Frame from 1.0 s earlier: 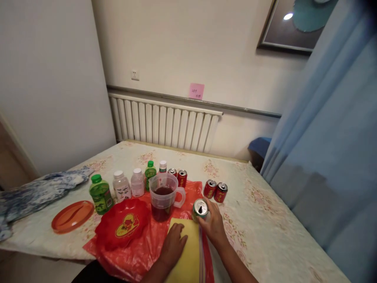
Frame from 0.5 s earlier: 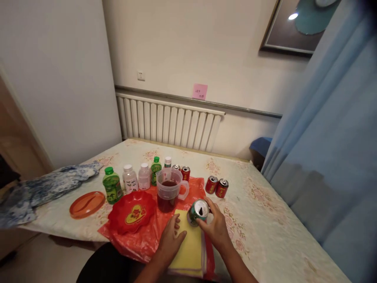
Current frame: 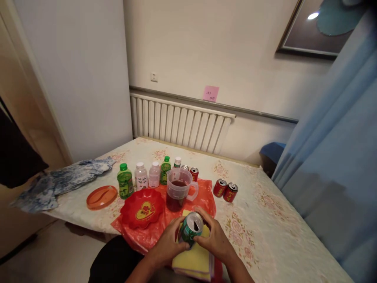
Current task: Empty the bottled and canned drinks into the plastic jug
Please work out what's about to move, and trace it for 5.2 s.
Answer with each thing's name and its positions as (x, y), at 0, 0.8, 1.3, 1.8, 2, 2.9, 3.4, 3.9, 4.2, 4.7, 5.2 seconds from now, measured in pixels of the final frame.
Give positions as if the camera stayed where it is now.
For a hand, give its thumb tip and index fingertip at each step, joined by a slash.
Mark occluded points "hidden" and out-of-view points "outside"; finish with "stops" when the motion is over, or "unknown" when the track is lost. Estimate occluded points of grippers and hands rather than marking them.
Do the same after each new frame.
green drink can: (191, 229) (174, 245) (164, 242) (161, 243) (156, 243) (162, 239) (169, 239) (170, 240) (171, 241) stops
clear plastic jug: (178, 189) (178, 189) (178, 190) (178, 190) (176, 190) (204, 211) (213, 228) (212, 231) (211, 232) stops
left hand: (187, 246)/(189, 217) (170, 262)/(177, 226) (161, 260)/(167, 227) (158, 261)/(163, 228) (154, 260)/(159, 228) (162, 259)/(162, 226) (167, 261)/(166, 225) (168, 261)/(169, 226) stops
right hand: (198, 240)/(194, 208) (188, 221)/(188, 206) (197, 182)/(193, 188) (195, 181)/(194, 191) (194, 180)/(194, 189) (219, 187)/(223, 200) (226, 203)/(239, 216) (223, 207)/(238, 218) (222, 208)/(238, 217) (220, 211)/(237, 217) (218, 211)/(236, 217)

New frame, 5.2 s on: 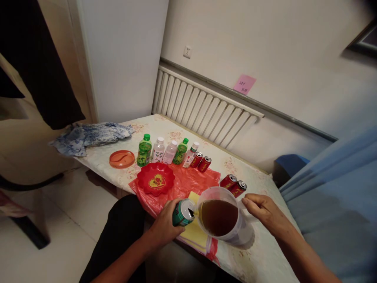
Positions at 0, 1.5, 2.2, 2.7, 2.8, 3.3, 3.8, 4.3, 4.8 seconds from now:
green drink can: (183, 213) (183, 214) (183, 215) (183, 216) (183, 216) (182, 215) (177, 211) (174, 210) (177, 207)
clear plastic jug: (224, 216) (224, 217) (224, 217) (223, 218) (223, 217) (219, 217) (209, 186) (192, 167) (190, 169)
right hand: (240, 199)/(257, 210) (238, 200)/(254, 210) (238, 200)/(253, 211) (237, 201)/(253, 212) (237, 201)/(253, 211) (236, 200)/(249, 210) (233, 173)/(236, 185) (212, 163)/(211, 171) (213, 169)/(211, 171)

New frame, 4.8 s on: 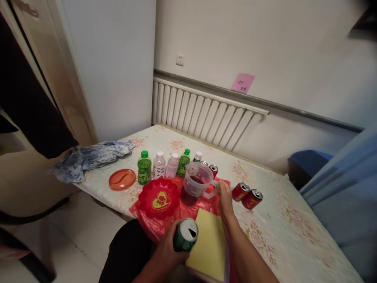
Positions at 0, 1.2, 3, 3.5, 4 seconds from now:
green drink can: (185, 237) (250, 243) (267, 206) stops
left hand: (184, 256)/(186, 222) (224, 245)/(222, 227) unknown
right hand: (222, 183)/(219, 185) (251, 249)/(252, 229) (263, 209)/(266, 205) (262, 209)/(267, 204) (267, 211)/(274, 209)

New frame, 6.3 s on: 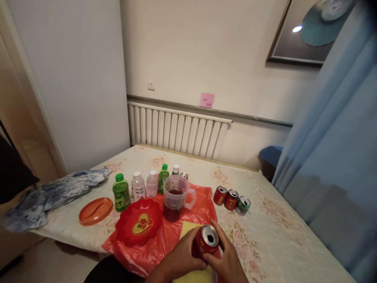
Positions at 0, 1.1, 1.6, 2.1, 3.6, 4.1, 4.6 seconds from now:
red drink can: (205, 242) (154, 195) (153, 194) (155, 193) (157, 196) stops
left hand: (204, 269)/(208, 229) (151, 202)/(150, 188) (150, 201)/(148, 187) (151, 202)/(150, 187) (152, 204)/(151, 189) stops
right hand: (208, 253)/(210, 221) (194, 191)/(190, 196) unknown

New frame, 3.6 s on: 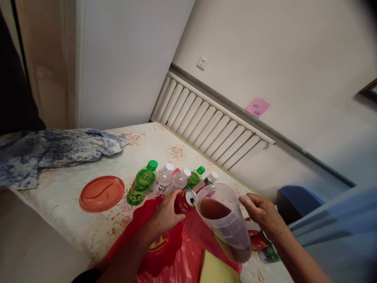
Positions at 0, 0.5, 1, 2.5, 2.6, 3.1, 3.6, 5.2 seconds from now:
clear plastic jug: (224, 221) (223, 221) (223, 221) (222, 221) (222, 221) (221, 221) (221, 221) (215, 214)
right hand: (239, 197)/(251, 209) (237, 197)/(251, 208) (236, 196)/(251, 208) (235, 196)/(249, 208) (235, 195)/(249, 207) (234, 196)/(249, 207) (233, 196)/(248, 208) (241, 210)/(245, 223)

